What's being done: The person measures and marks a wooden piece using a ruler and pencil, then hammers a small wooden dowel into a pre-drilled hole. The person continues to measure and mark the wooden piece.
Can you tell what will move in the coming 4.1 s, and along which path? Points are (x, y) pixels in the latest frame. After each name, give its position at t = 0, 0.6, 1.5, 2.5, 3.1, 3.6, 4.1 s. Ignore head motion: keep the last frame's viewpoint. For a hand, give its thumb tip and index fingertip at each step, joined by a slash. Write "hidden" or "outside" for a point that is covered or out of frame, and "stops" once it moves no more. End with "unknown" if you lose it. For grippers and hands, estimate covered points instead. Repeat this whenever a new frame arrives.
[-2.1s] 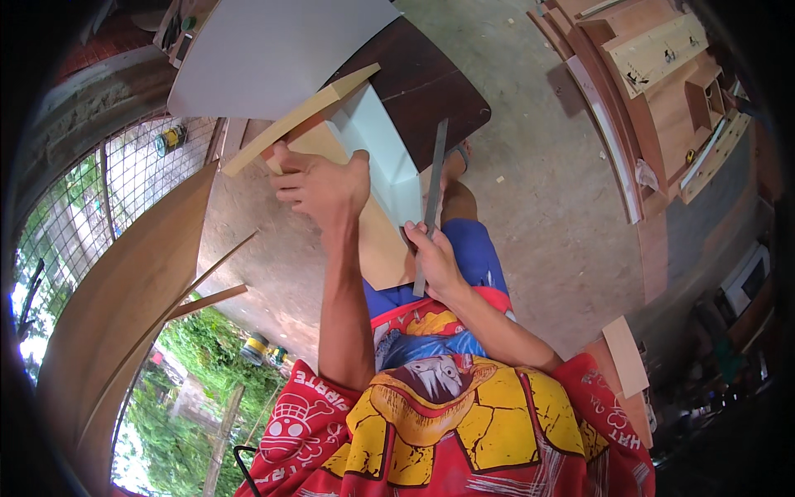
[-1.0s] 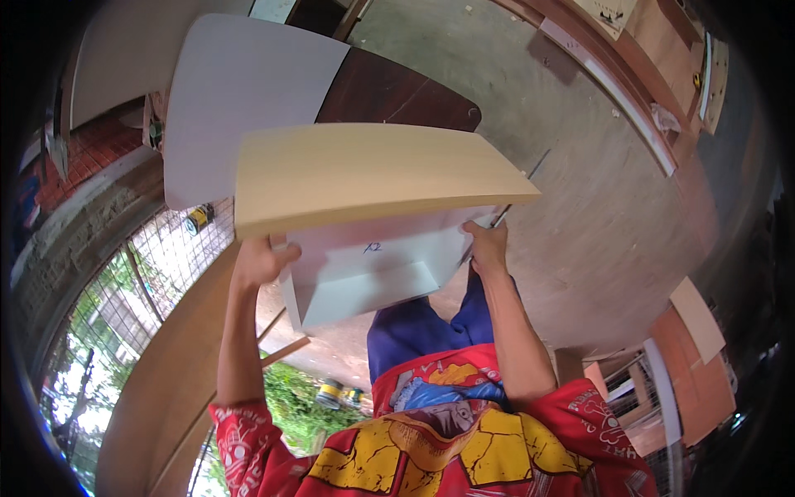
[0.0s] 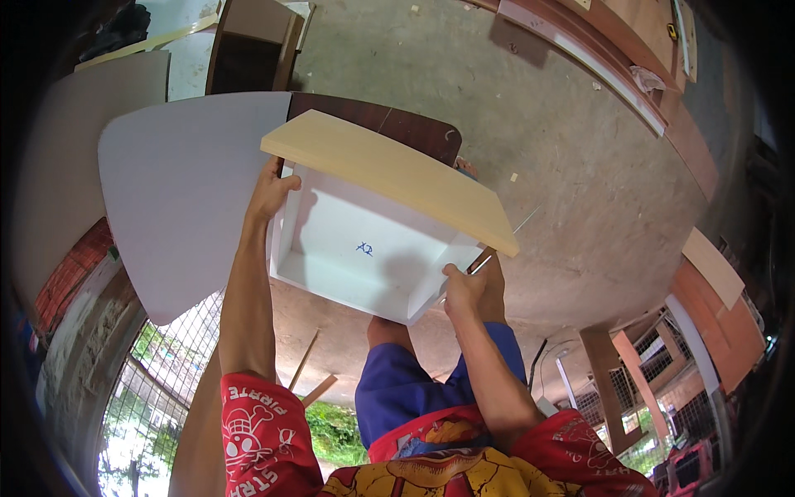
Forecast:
white drawer with light wood front: (379, 214) (370, 212) (368, 212) (361, 215) (366, 205) (373, 201) (361, 200)
steel ruler: (489, 256) (468, 260) (487, 236) (475, 241) (489, 236) (493, 243) (459, 248)
left hand: (295, 183)/(296, 145) (291, 176)/(291, 140) (285, 173)/(275, 160) (274, 170)/(258, 159) (298, 414)/(285, 417) (268, 408)/(261, 405) (244, 445)/(249, 449)
right hand: (445, 263)/(465, 251) (438, 255)/(456, 244) (439, 244)/(458, 228) (435, 237)/(456, 232) (449, 236)/(469, 235) (455, 231)/(470, 234) (445, 226)/(459, 232)

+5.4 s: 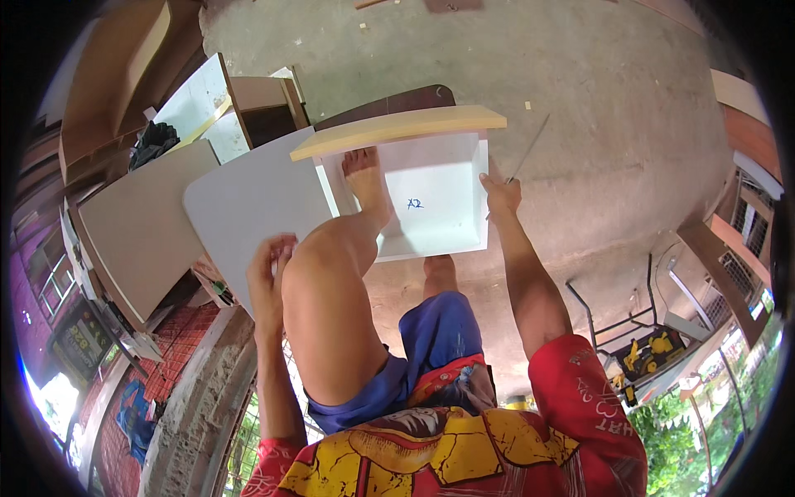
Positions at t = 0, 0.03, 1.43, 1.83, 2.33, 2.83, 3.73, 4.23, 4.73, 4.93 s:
white drawer with light wood front: (407, 178) (409, 178) (378, 135) stops
steel ruler: (519, 164) (521, 167) (334, 138) (324, 151) (320, 155) (322, 155) (325, 150) (334, 148) stops
left hand: (292, 249)/(295, 242) (289, 231)/(291, 223) (299, 140)/(308, 128) (292, 157)/(301, 145) (284, 159)/(296, 149) (275, 164)/(296, 149) (279, 160)/(299, 142) (306, 155)/(314, 142) stops
right hand: (480, 175)/(504, 179) (482, 178)/(506, 182) (362, 139)/(376, 141) (339, 152)/(354, 154) (350, 168)/(348, 158) (341, 150)/(354, 156) (345, 150)/(358, 149) (358, 148)/(356, 148) (365, 141)/(357, 140) (362, 141)/(356, 141)

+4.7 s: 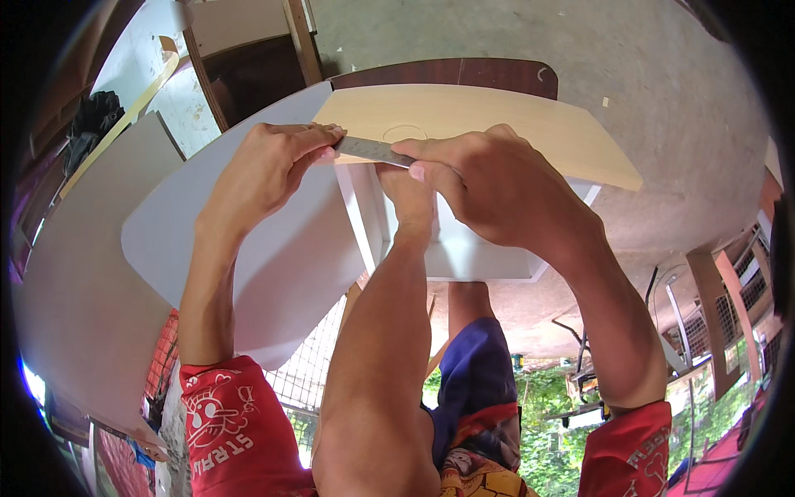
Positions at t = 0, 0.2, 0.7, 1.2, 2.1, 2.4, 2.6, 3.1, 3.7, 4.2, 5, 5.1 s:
steel ruler: (376, 152) (377, 154) (399, 168) (393, 176) (408, 149) (412, 148) (441, 160) (459, 161) (456, 142) (496, 160) (526, 159) (534, 167)
left hand: (321, 151)/(335, 128) (324, 151)/(337, 127) (355, 166)/(362, 141) (346, 168)/(352, 142) (362, 155)/(372, 129) (357, 160)/(367, 128) (368, 168)/(383, 128) (424, 84)/(419, 62) (443, 89)/(436, 62) (480, 98)/(458, 70) (508, 95)/(484, 62) (516, 99)/(492, 65)
right hand: (435, 166)/(415, 149) (434, 173)/(415, 157) (466, 200)/(450, 182) (457, 210)/(442, 186) (476, 169)/(453, 154) (476, 173)/(475, 153) (500, 187)/(514, 183) (517, 184)/(531, 183) (512, 161)/(544, 182) (556, 186)/(569, 193) (580, 187)/(603, 211) (588, 197)/(609, 213)

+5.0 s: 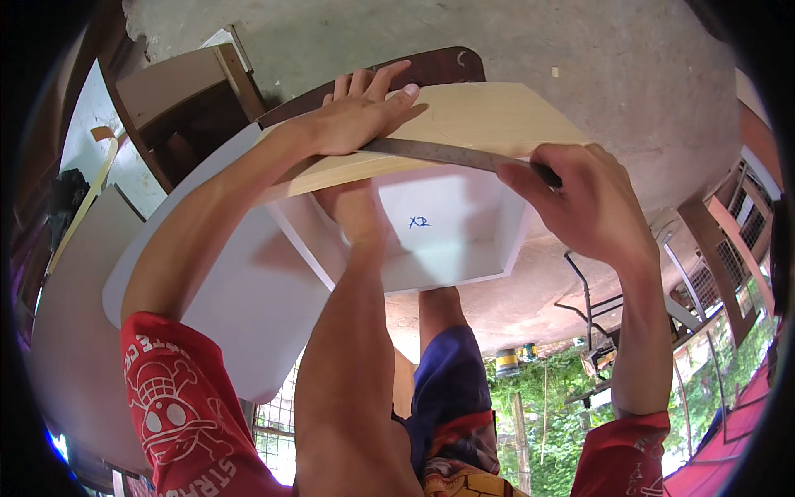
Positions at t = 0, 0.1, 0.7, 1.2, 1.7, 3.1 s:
steel ruler: (447, 154) (459, 159) (460, 145) (509, 157) (510, 143) (542, 148)
left hand: (416, 92)/(397, 64) (426, 94)/(405, 65) (440, 99)/(414, 70) (468, 101)/(441, 77) (476, 94)/(435, 67) (522, 103)/(491, 98)
right hand: (503, 168)/(543, 188) (519, 177)/(553, 189) (517, 155)/(558, 177) (571, 173)/(606, 192) (569, 153)/(597, 164) (592, 165)/(620, 192)

